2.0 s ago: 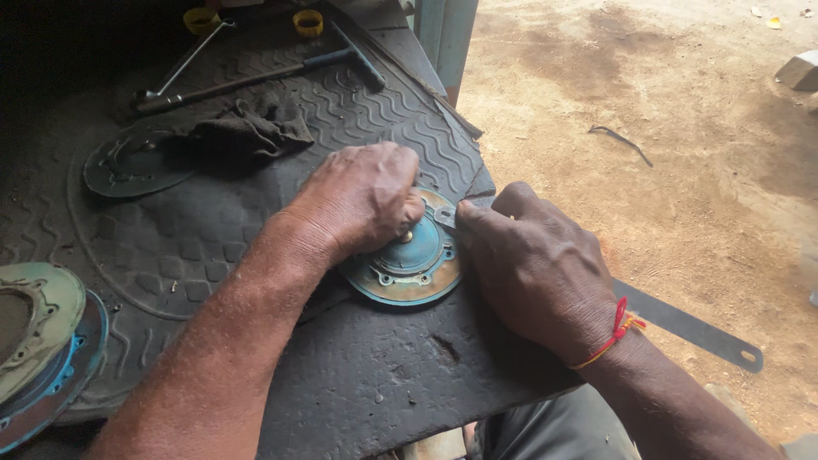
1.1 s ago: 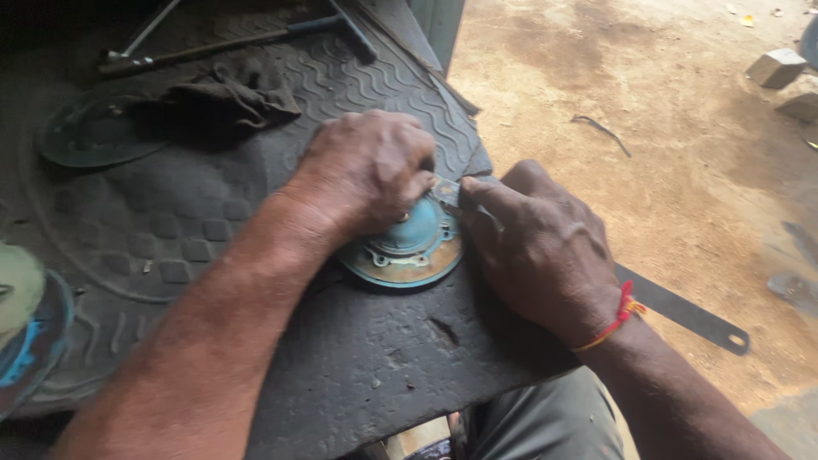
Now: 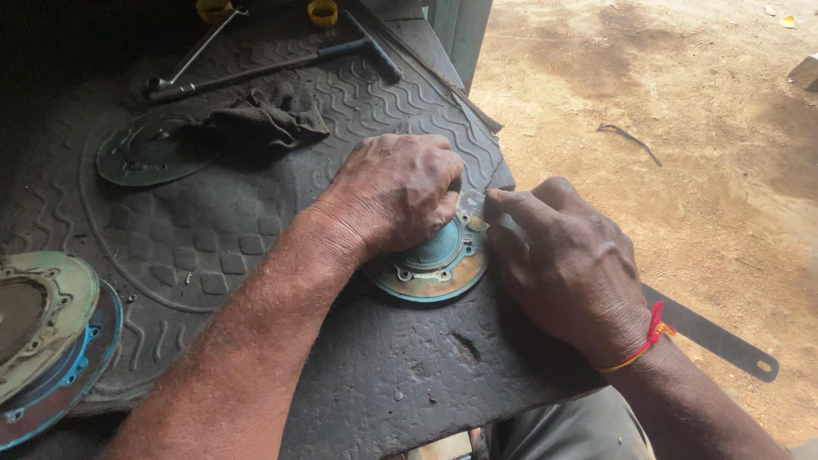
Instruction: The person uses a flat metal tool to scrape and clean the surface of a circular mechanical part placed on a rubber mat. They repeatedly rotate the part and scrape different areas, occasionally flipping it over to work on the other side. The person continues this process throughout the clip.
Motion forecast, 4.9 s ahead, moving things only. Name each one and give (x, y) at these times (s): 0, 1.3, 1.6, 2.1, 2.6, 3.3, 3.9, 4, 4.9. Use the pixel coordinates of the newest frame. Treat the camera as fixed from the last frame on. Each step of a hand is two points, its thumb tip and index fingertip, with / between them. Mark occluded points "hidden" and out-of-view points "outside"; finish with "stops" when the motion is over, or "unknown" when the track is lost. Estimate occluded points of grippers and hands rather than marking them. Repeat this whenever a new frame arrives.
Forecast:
flat metal hacksaw blade: (653, 302) (649, 281) (652, 286) (654, 255) (647, 241) (712, 301) (664, 311) (670, 302) (702, 287)
left hand: (457, 191)/(445, 189) (443, 203)/(442, 195) (438, 188)/(439, 194) (437, 194)/(433, 192) (437, 190)/(429, 186) (444, 258)/(446, 174) (436, 279)/(451, 190) stops
right hand: (495, 235)/(493, 202) (479, 232)/(487, 229) (480, 229)/(487, 226) (478, 215)/(477, 215) (471, 205)/(465, 208) (511, 256)/(514, 241) (484, 279)/(469, 263) (492, 268)/(479, 253) (503, 247)/(505, 253)

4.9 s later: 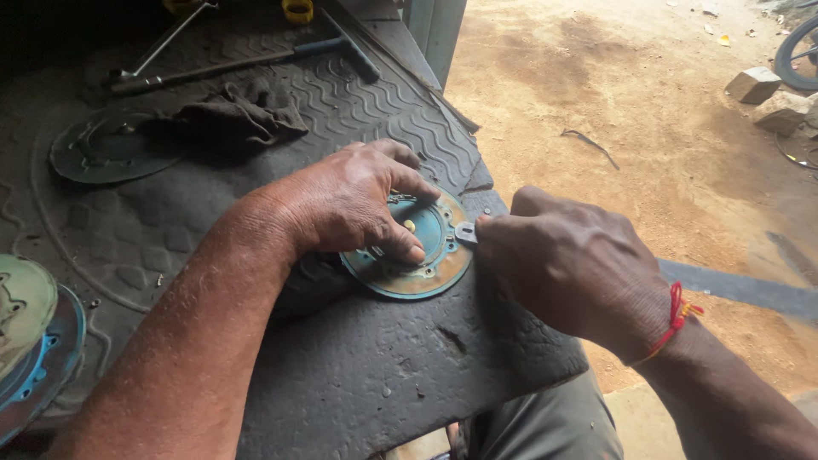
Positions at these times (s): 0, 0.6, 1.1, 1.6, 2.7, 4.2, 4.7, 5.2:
round blue and rust-orange metal disc: (410, 239) (405, 238) (404, 242) (406, 241) (419, 249) stops
flat metal hacksaw blade: (672, 273) (659, 264) (637, 248) (617, 203) (689, 291) (652, 273) (664, 277) (638, 248)
left hand: (421, 272)/(437, 193) (423, 270)/(436, 193) (416, 266)/(423, 166) (411, 270)/(426, 160) (420, 265)/(422, 183) (424, 267)/(423, 196) stops
right hand: (486, 241)/(487, 247) (467, 222)/(467, 230) (467, 228)/(467, 236) (458, 196)/(445, 209) (495, 264)/(482, 246) (485, 250)/(470, 236) (483, 246)/(466, 230) (487, 231)/(462, 232)

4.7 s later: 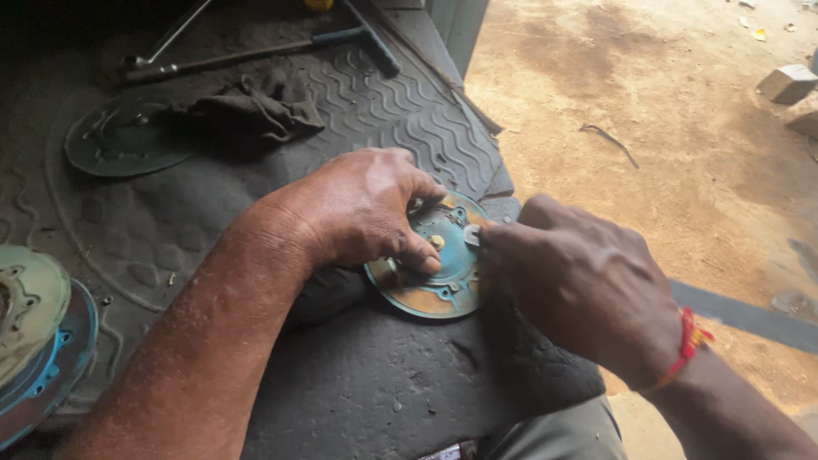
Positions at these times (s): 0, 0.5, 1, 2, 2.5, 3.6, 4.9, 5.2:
round blue and rust-orange metal disc: (433, 256) (430, 256) (434, 257) (431, 253) (434, 267) (445, 267) stops
flat metal hacksaw blade: (683, 295) (656, 263) (670, 271) (651, 245) (629, 290) (623, 298) (637, 321) (642, 322)
left hand: (436, 276)/(439, 197) (436, 278)/(436, 201) (436, 276)/(436, 192) (437, 270)/(439, 199) (441, 212)/(431, 202) (466, 224)/(442, 209) (459, 216)/(440, 199) (454, 209)/(441, 198)
right hand: (493, 254)/(476, 236) (498, 238)/(472, 237) (491, 235)/(477, 239) (476, 221)/(463, 230) (477, 229)/(476, 206) (492, 215)/(485, 186) stops

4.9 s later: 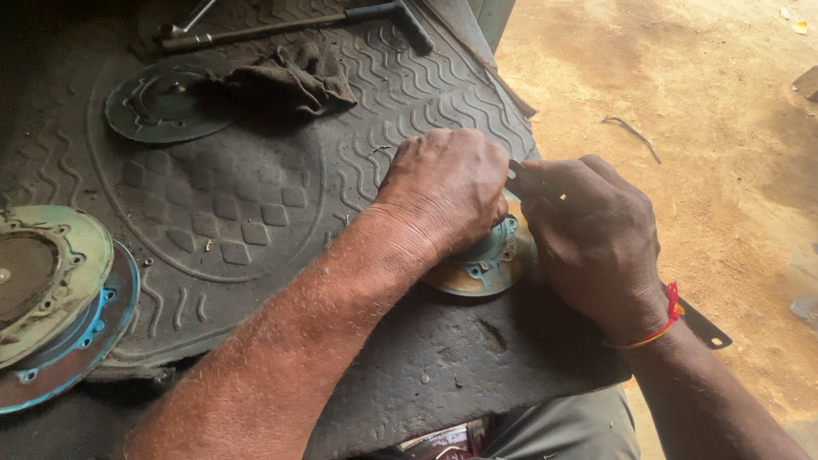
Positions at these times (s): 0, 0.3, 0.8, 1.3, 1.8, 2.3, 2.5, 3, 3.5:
round blue and rust-orange metal disc: (479, 249) (480, 248) (477, 247) (474, 237) (459, 230) (465, 226) (465, 224) stops
flat metal hacksaw blade: (681, 310) (687, 312) (684, 312) (689, 319) (534, 168) (691, 220) (655, 170) (647, 160) (641, 157)
left hand: (495, 195)/(476, 177) (491, 187)/(478, 176) (489, 187)/(487, 181) (479, 171)/(466, 169) (471, 184)/(465, 167) (469, 225)/(462, 186) (472, 225)/(460, 185) (472, 226)/(452, 173) (470, 224)/(448, 177)
right hand: (532, 199)/(524, 169) (534, 199)/(524, 169) (532, 196)/(522, 172) (535, 195)/(523, 171) (545, 176)/(536, 162) (540, 181)/(522, 166) (509, 176)/(495, 162) (505, 189)/(503, 182) (501, 184)/(497, 179)

